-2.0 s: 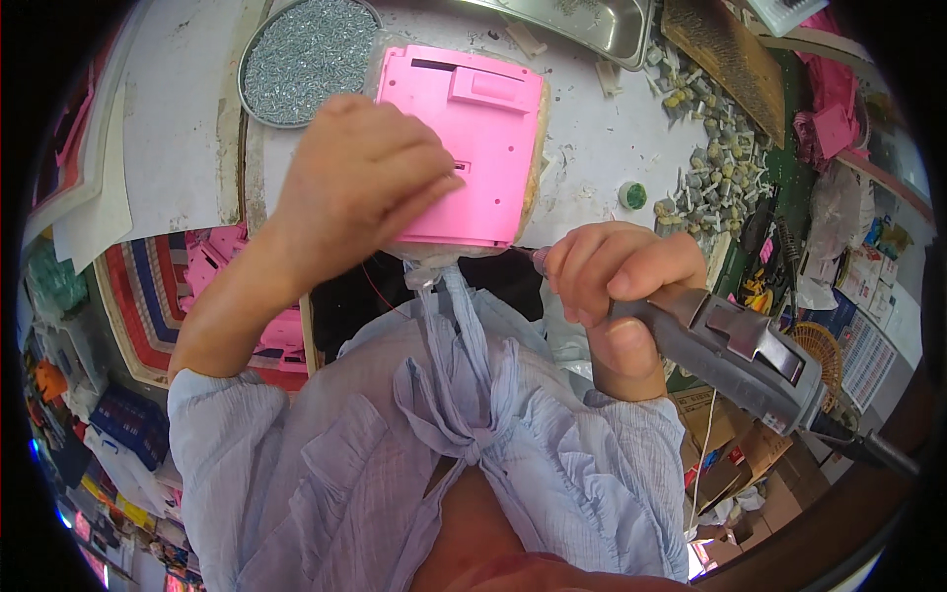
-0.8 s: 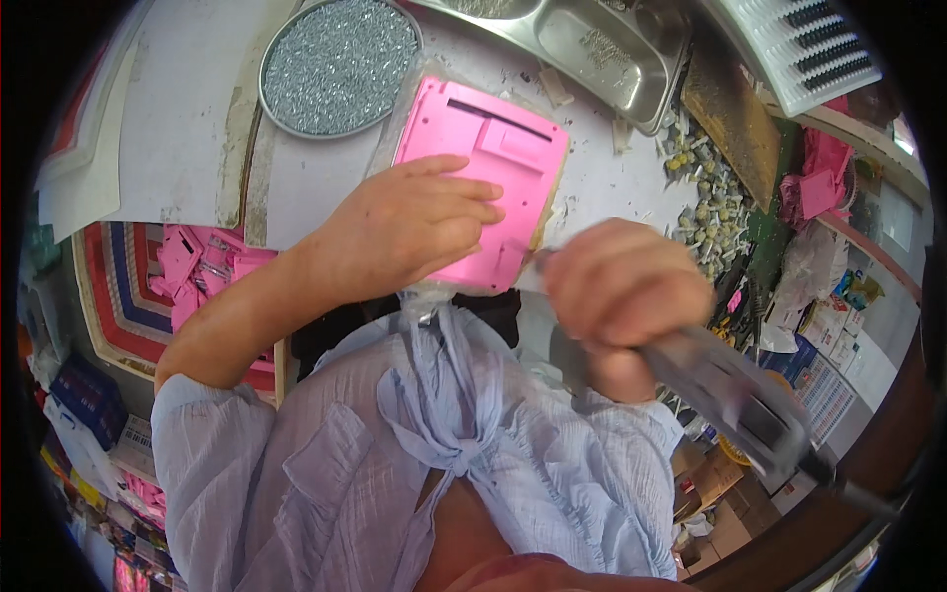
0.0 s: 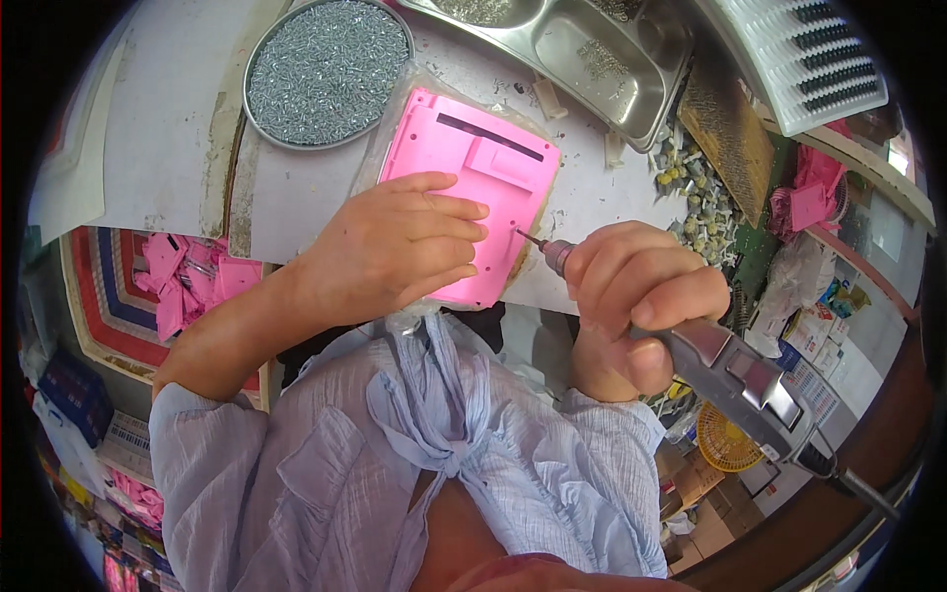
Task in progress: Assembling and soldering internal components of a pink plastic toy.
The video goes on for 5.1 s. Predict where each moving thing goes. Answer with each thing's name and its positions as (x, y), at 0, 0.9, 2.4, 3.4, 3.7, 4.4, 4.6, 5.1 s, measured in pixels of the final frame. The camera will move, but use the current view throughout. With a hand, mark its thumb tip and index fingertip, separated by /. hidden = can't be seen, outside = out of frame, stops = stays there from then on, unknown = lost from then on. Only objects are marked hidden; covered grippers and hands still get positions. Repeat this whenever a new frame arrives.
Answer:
pink toy with closed back cover: (465, 200) (464, 204) (468, 196) (438, 203) (438, 203) (443, 194) (448, 200) (443, 205)
gray electric screwdriver: (710, 363) (733, 411) (742, 225) (714, 342) (679, 334) (650, 82) (626, 92) (605, 156)
left hand: (458, 269)/(467, 253) (495, 271)/(489, 270) (456, 236)/(464, 222) (404, 203)/(408, 183) (405, 200)/(401, 187) (421, 238)/(382, 248) (425, 241)/(392, 251) (426, 235)/(409, 235)
right hand: (634, 368)/(649, 316) (700, 451)/(721, 403) (628, 172)/(651, 169) (667, 433)/(648, 283) (585, 439)/(569, 258) (503, 57)/(530, 22) (440, 65)/(490, 51) (395, 123)/(458, 103)

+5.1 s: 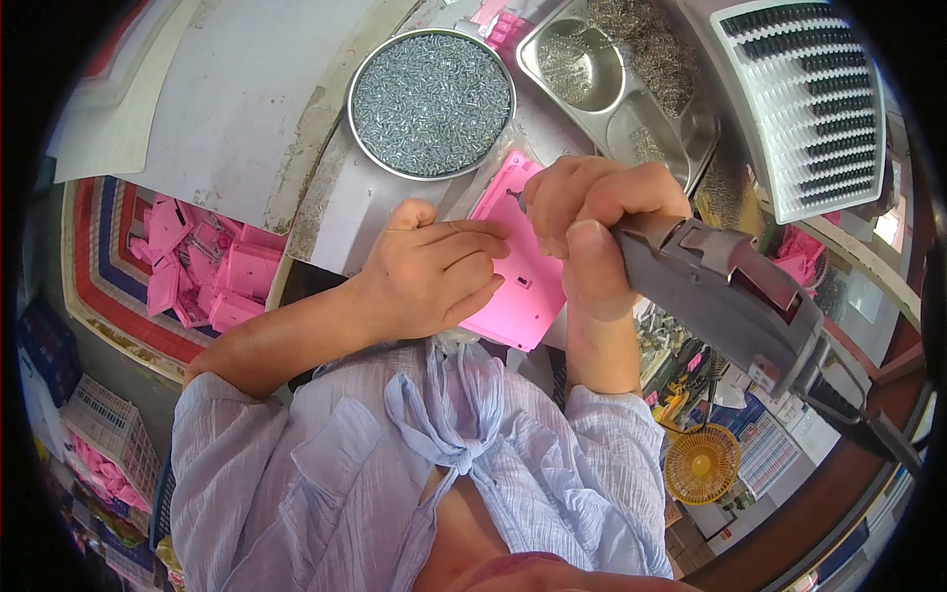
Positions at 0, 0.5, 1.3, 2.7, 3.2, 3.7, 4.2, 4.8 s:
pink toy with closed back cover: (511, 255) (504, 258) (504, 258) (512, 244) (526, 259) (519, 260) (517, 257) (191, 284)
gray electric screwdriver: (688, 281) (710, 408) (601, 421) (522, 493) (728, 433) (711, 378) (708, 442) (750, 404)
left hand: (491, 277)/(478, 275) (473, 257)/(482, 250) (432, 119)/(414, 112) (440, 287)/(473, 273) (497, 288)/(537, 283) (509, 280)/(545, 272) (531, 239)/(560, 220) (191, 299)/(199, 296)
right hand: (572, 222)/(592, 206) (666, 444)/(675, 370) (474, 373)/(507, 333) (440, 423)/(460, 402) (709, 412)/(717, 366) (659, 328)/(662, 307) (672, 411)/(677, 375) (726, 377)/(729, 348)

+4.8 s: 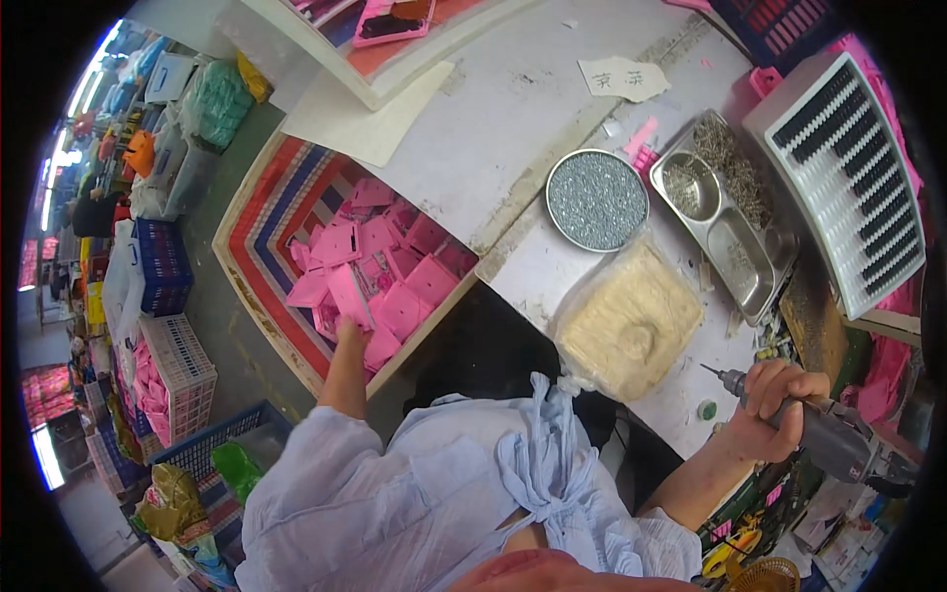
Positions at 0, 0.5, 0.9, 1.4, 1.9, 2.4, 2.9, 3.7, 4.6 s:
gray electric screwdriver: (814, 429) (829, 387) (835, 415) (875, 279) stops
open pink toy housing with circuit board: (394, 18) (374, 20) (408, 22) (480, 33) (690, 358) (665, 325) (654, 323) (652, 322) (646, 326)
left hand: (342, 304)/(349, 307) (443, 19)/(428, 8) (409, 44)/(403, 37) (428, 64)/(429, 47) (586, 288)/(603, 288) (599, 279)/(626, 277) (573, 406)/(594, 403) (537, 360)/(546, 344) (551, 350)/(560, 338)
right hand: (793, 409)/(795, 386) (811, 387)/(828, 334) (826, 404)/(846, 361) (794, 455)/(816, 448) (686, 346)/(677, 309) (666, 348)/(679, 330) (605, 421)/(617, 389) (558, 356)/(576, 342) (862, 186)/(867, 186)

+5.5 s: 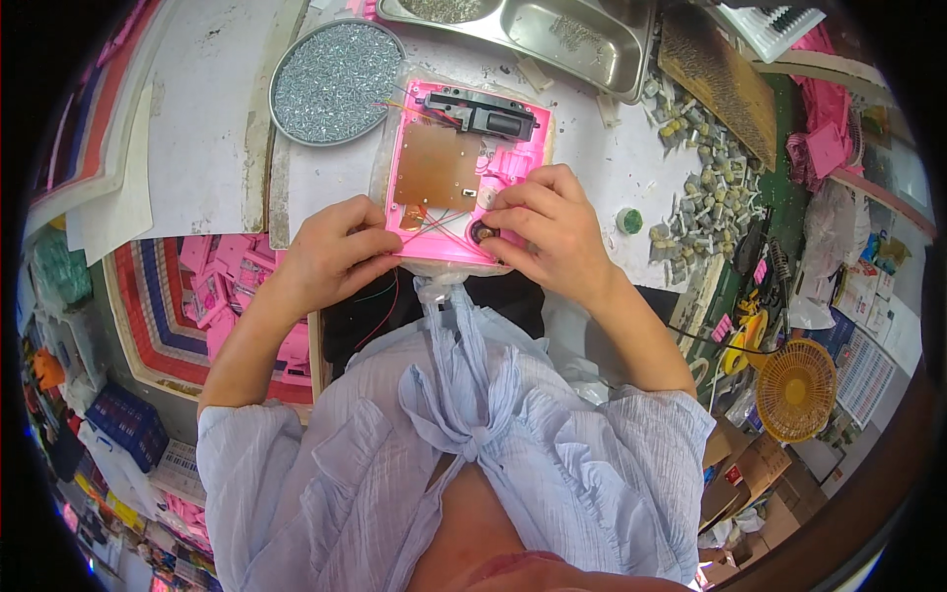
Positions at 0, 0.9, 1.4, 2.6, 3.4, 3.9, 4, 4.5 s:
white plastic latch: hidden (629, 141) (661, 184) (600, 266) (534, 213) (505, 199) (497, 198) (511, 201)
small metal coil spring: hidden hidden hidden (557, 256) (496, 203) hidden hidden hidden
left hand: (391, 261)/(393, 244) (552, 59)/(546, 49) (598, 56)/(594, 47) (481, 217)/(487, 206) (466, 179)/(470, 167) (479, 177)/(478, 168) (474, 176)/(474, 168) (465, 172)/(465, 167)
right hand: (494, 241)/(494, 223) (633, 161)/(640, 140) (649, 208)/(663, 181) (594, 284)/(604, 255) (547, 236)/(549, 210) (520, 219)/(520, 195) (512, 223)/(509, 202) (685, 186)/(698, 190)

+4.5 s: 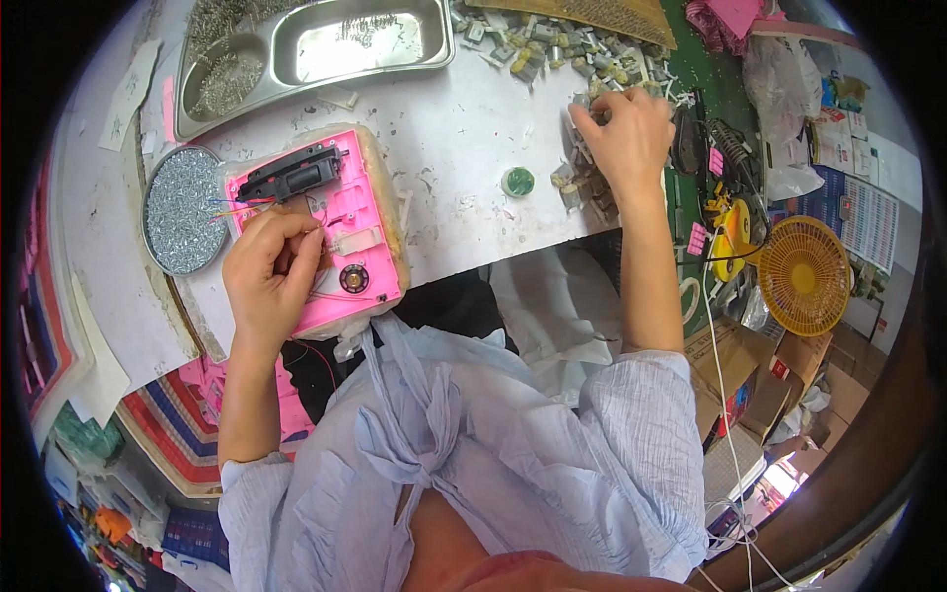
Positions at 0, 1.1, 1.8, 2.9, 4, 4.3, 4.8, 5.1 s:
small silver motor with white arm: hidden (530, 179) (565, 200) (555, 183) (374, 260) (378, 262) (383, 276) (374, 290)
left hand: (313, 232)/(308, 229) (503, 189)/(520, 167) outside outside (361, 289)/(341, 257) (368, 291)/(349, 261) (360, 299)/(343, 291) (355, 300)/(336, 288)
right hand: (575, 111)/(592, 108) (528, 195)/(513, 150) (559, 228)/(554, 176) (553, 208)/(553, 171) (383, 285)/(354, 238) (387, 287)/(359, 241) (383, 298)/(359, 255) (378, 307)/(351, 283)

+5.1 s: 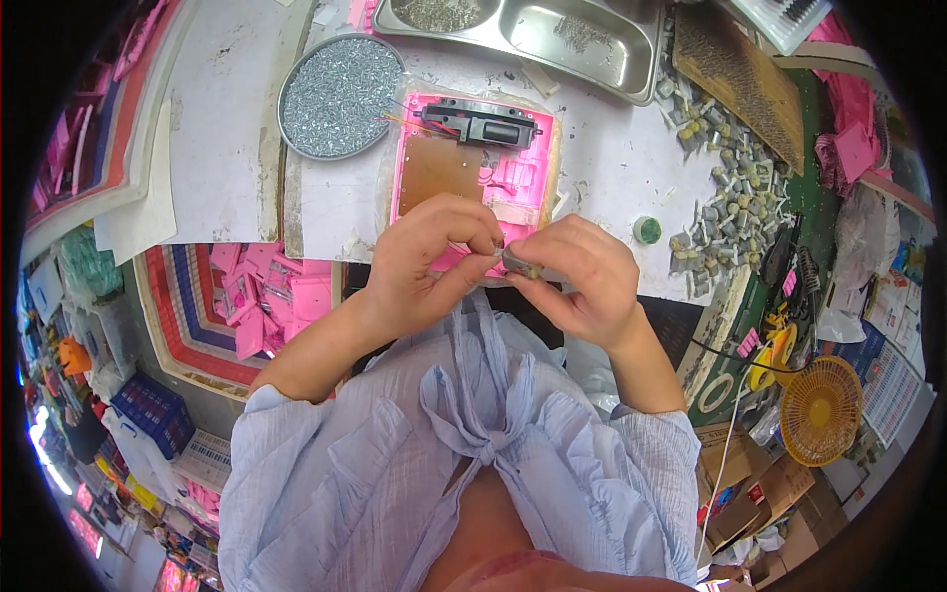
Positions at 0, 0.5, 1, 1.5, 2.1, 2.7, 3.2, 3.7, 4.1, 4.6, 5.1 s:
small silver motor with white arm: (521, 263) (509, 247) (580, 194) (523, 173) (517, 170) hidden hidden hidden hidden hidden hidden
left hand: (490, 263)/(487, 244) (486, 256)/(484, 241) (501, 236)/(514, 210) (412, 156)/(418, 124) (429, 184)/(432, 170) (402, 149)/(389, 119) (381, 167)/(370, 133) (467, 169)/(478, 145) (455, 163)/(448, 152) (468, 157)/(462, 147) (466, 161)/(468, 149)
right hand: (511, 279)/(515, 247) (512, 271)/(514, 241) (573, 211)/(585, 179) (534, 187)/(533, 161) (520, 168)/(517, 146) (445, 149)/(447, 129) (488, 171)/(485, 152) (499, 166)/(497, 149) (500, 169)/(495, 152) (494, 158)/(499, 149) (503, 160)/(506, 152)

